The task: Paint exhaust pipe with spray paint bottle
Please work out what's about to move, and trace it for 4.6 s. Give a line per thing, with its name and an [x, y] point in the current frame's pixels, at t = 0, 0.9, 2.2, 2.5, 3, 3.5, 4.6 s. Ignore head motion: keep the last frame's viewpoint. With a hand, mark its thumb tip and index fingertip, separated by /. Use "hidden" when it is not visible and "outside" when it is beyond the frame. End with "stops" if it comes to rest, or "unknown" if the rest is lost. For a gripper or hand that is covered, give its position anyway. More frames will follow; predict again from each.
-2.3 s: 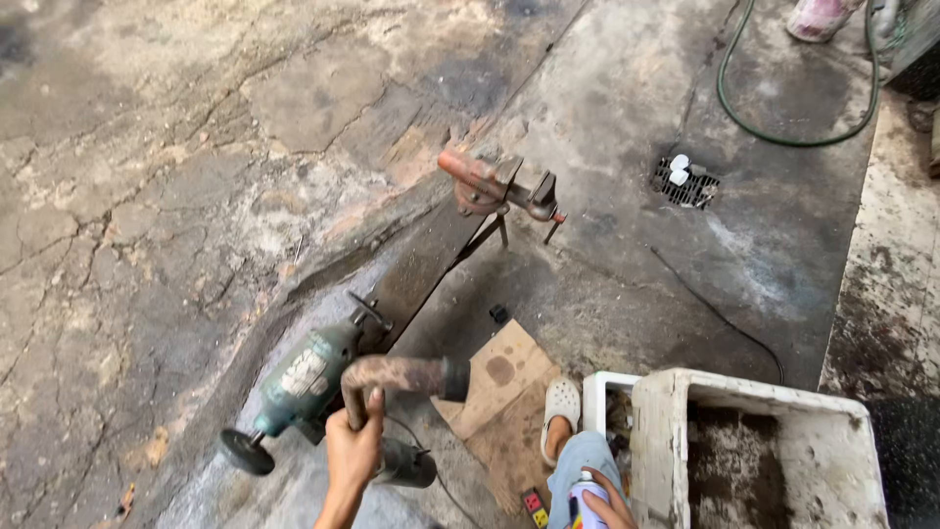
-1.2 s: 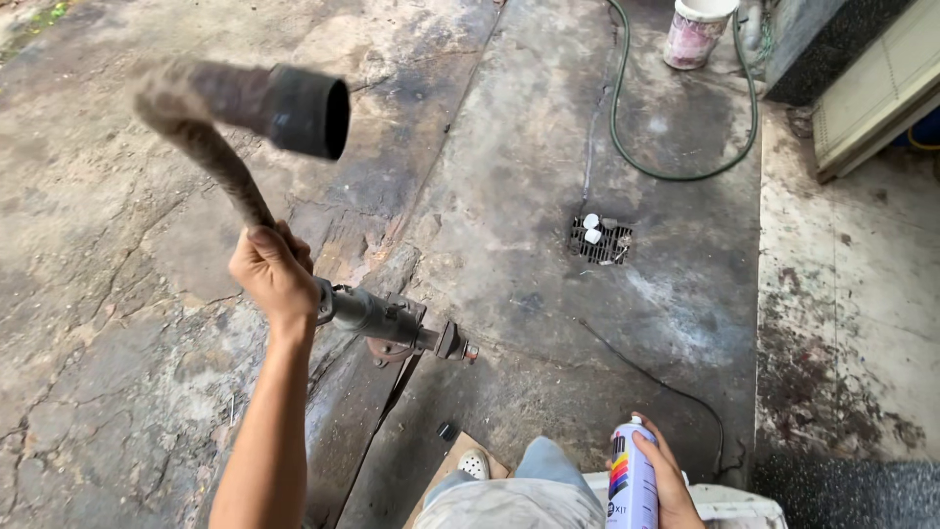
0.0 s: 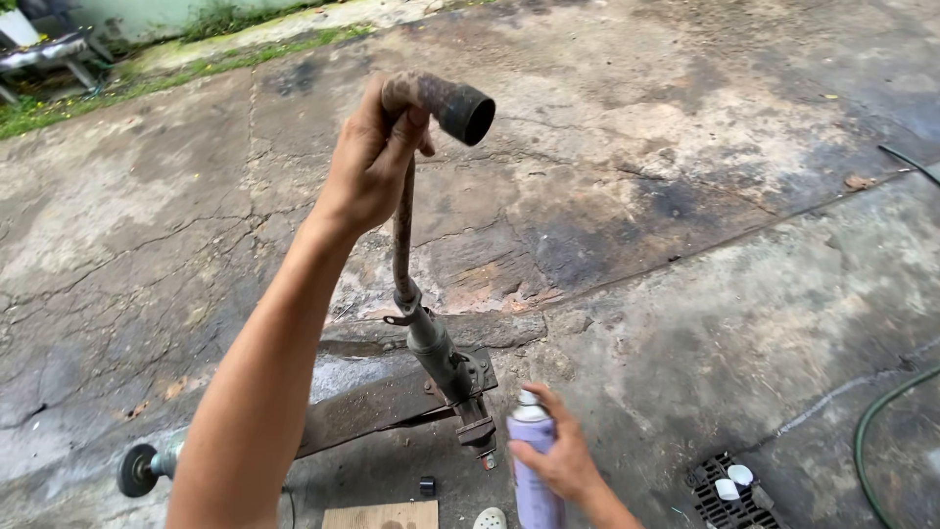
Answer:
metal exhaust pipe with muffler: [407, 294] [445, 264] [441, 258] [423, 270] [420, 273] [431, 265] [440, 260]
lavender spray paint can: [535, 467] [502, 350] [523, 293] [522, 282] [505, 276] [508, 291] [507, 281]
left hand: [425, 117]/[425, 122] [453, 117]/[448, 100] [326, 223]/[336, 209] [282, 242]/[298, 221] [269, 249]/[285, 226] [291, 233]/[301, 217] [358, 245]/[332, 239]
right hand: [514, 451]/[522, 394] [496, 376]/[482, 337] [507, 314]/[482, 264] [498, 290]/[474, 243] [487, 287]/[475, 240] [502, 316]/[489, 275] [506, 301]/[477, 272]

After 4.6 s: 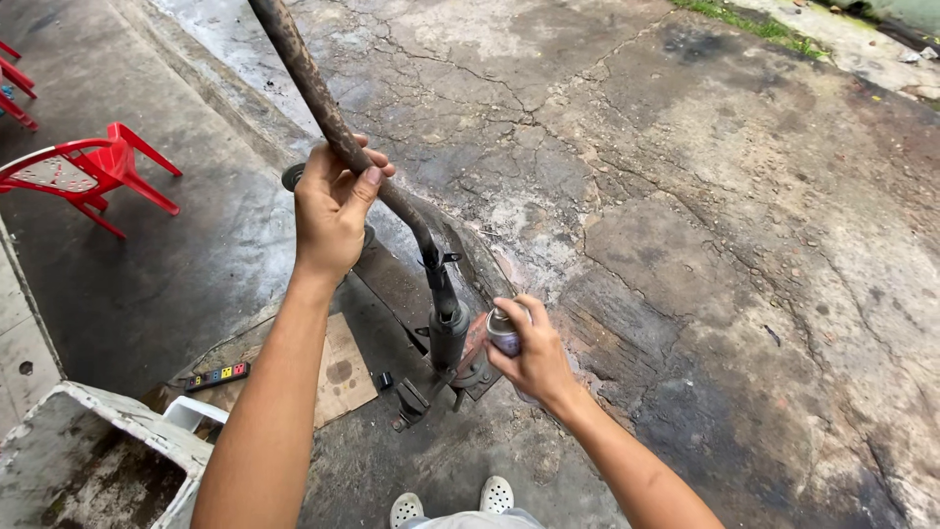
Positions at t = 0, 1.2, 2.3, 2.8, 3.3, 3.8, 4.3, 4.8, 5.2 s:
metal exhaust pipe with muffler: [430, 256] [390, 264] [366, 252] [387, 259] [411, 278] [429, 291] [430, 303] [431, 269] [447, 274]
lavender spray paint can: [511, 345] [476, 346] [473, 367] [490, 382] [468, 355] [484, 340] [475, 349] [473, 373] [473, 376]
left hand: [379, 174]/[367, 149] [419, 187]/[416, 171] [335, 187]/[345, 169] [402, 192]/[399, 159] [458, 173]/[454, 143] [505, 153]/[488, 119] [514, 152]/[495, 118] [492, 176]/[500, 134] [512, 160]/[506, 121]
right hand: [492, 355]/[498, 309] [464, 365]/[458, 326] [458, 390]/[449, 347] [463, 404]/[436, 363] [455, 373]/[455, 333] [460, 354]/[481, 319] [461, 370]/[461, 336] [466, 390]/[454, 349] [454, 387]/[459, 355]

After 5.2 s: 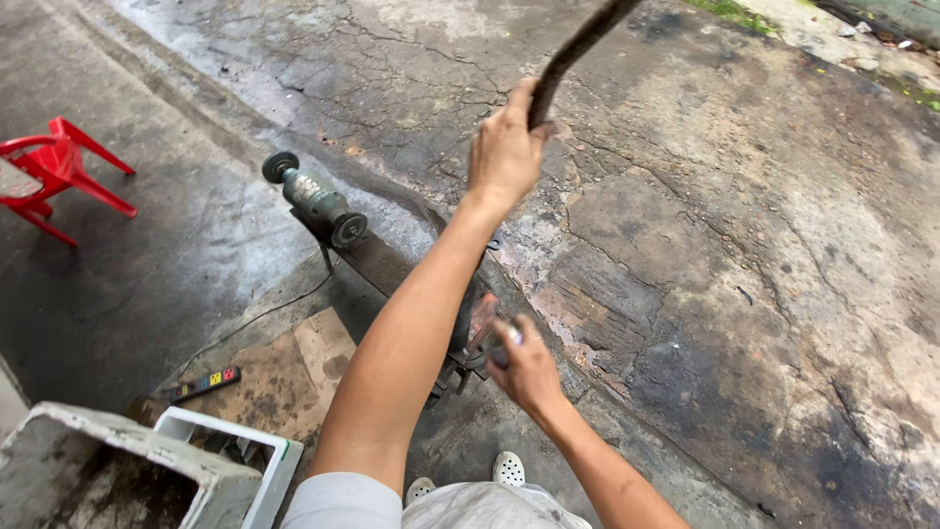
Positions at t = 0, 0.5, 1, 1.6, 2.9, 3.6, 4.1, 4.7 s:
metal exhaust pipe with muffler: [486, 247] [486, 232] [484, 225] [474, 225] [473, 229] [432, 223] [412, 225] [394, 216]
lavender spray paint can: [507, 348] [512, 351] [518, 364] [503, 340] [504, 361] [488, 327] [482, 328] [479, 337]
left hand: [550, 128]/[544, 89] [535, 122]/[509, 86] [521, 118]/[489, 90] [504, 118]/[466, 89] [477, 126]/[474, 103] [404, 112]/[402, 114] [370, 109]/[361, 119] [347, 113]/[347, 104]
right hand: [488, 361]/[491, 329] [494, 368]/[487, 328] [483, 379]/[472, 338] [483, 354]/[502, 319] [502, 337]/[498, 343] [475, 345]/[479, 312] [471, 347]/[470, 313] [470, 357]/[467, 325]

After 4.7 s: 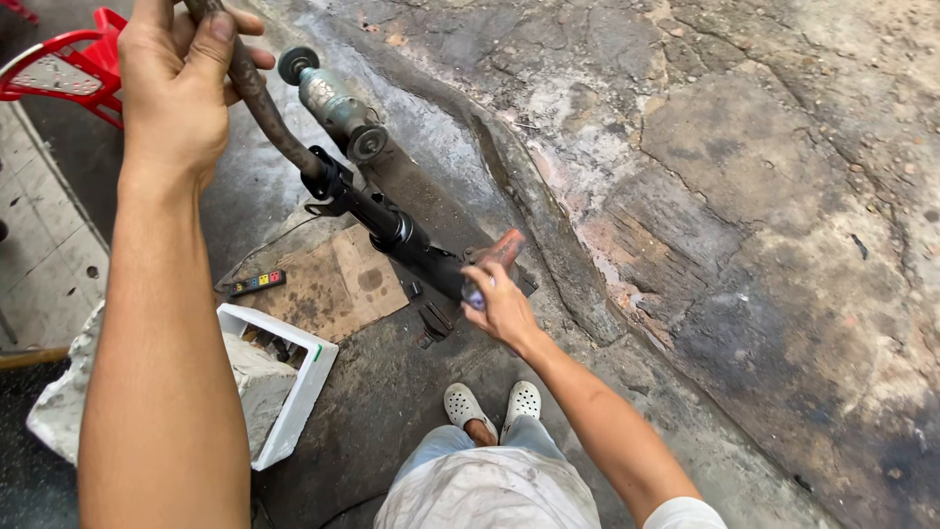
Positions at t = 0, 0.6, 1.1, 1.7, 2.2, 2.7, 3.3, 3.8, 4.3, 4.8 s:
metal exhaust pipe with muffler: [322, 172] [294, 164] [329, 149] [313, 157] [289, 177] [286, 187] [302, 190] [308, 193] stops
lavender spray paint can: [477, 294] [476, 284] [483, 278] [476, 295] [476, 290] [475, 296] [501, 301] [460, 337] [472, 296] [467, 282]
left hand: [227, 22]/[223, 7] [243, 27]/[253, 41] [286, 46]/[276, 35] [225, 89]/[202, 71] [177, 126]/[167, 108] [159, 137]/[103, 134] [172, 143]/[123, 140] [178, 147]/[135, 143] [167, 144]/[128, 144] [166, 137]/[137, 131]
right hand: [465, 314]/[464, 279] [460, 301]/[472, 262] [465, 296]/[478, 257] [471, 323]/[462, 287] [466, 312]/[458, 280] [467, 321]/[457, 289] [488, 328]/[462, 293] [455, 363]/[437, 325] [463, 281]/[472, 295] [448, 313]/[453, 272]

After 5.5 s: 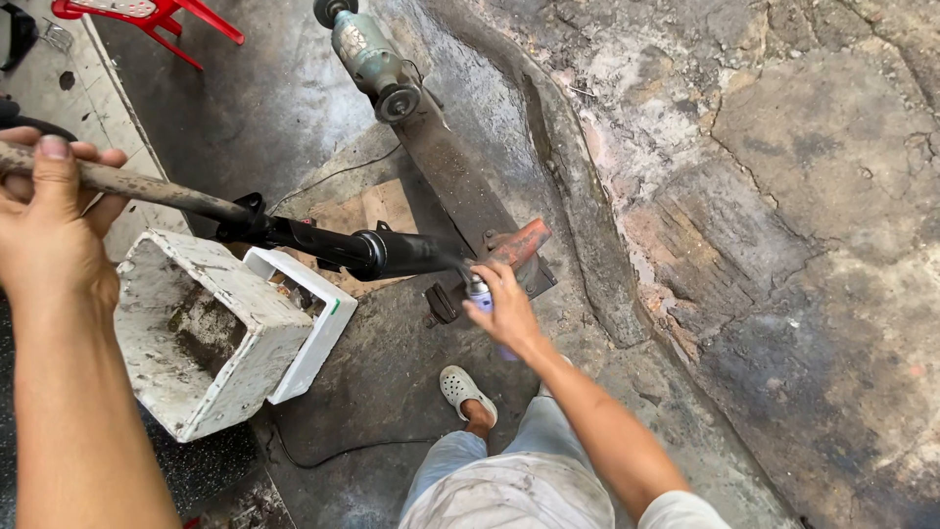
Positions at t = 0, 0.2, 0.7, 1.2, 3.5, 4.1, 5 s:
metal exhaust pipe with muffler: [244, 219] [239, 218] [322, 234] [316, 254] [191, 261] [203, 262] [192, 276]
lavender spray paint can: [489, 312] [444, 352] [436, 358] [498, 405] [466, 402] [447, 405] [484, 385]
left hand: [52, 144]/[40, 146] [40, 150]/[57, 157] [222, 198]/[185, 211] [213, 215]/[194, 226] [6, 249]/[18, 249] [8, 221]/[20, 230] [10, 255]/[25, 249]
right hand: [465, 311]/[475, 275] [421, 356]/[433, 321] [418, 342]/[435, 315] [487, 385]/[507, 360] [464, 375]/[492, 360] [436, 383]/[463, 358] [480, 355]/[507, 337]

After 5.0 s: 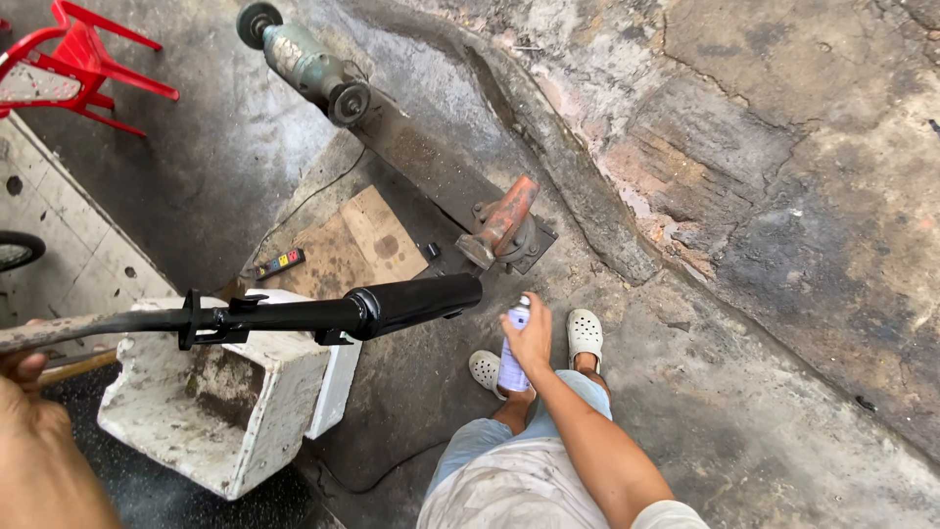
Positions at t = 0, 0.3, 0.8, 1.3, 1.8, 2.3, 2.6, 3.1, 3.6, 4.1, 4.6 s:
metal exhaust pipe with muffler: [194, 320] [209, 329] [235, 317] [222, 328] [212, 328] [199, 339] [190, 353] [197, 353] [206, 354] [196, 368] [200, 369]
lavender spray paint can: [515, 350] [514, 378] [515, 369] [473, 388] [468, 390] [469, 393] [489, 369] [459, 389] [464, 383] [484, 363] [512, 351]
left hand: [0, 344]/[14, 333] outside outside outside outside outside outside outside outside outside outside
right hand: [503, 321]/[525, 297] [493, 356]/[512, 324] [498, 352]/[517, 314] [447, 385]/[455, 348] [444, 384]/[458, 348] [446, 384]/[457, 353] [471, 356]/[483, 326] [437, 376]/[454, 340] [445, 369]/[466, 331] [465, 345]/[479, 314] [494, 331]/[511, 301]

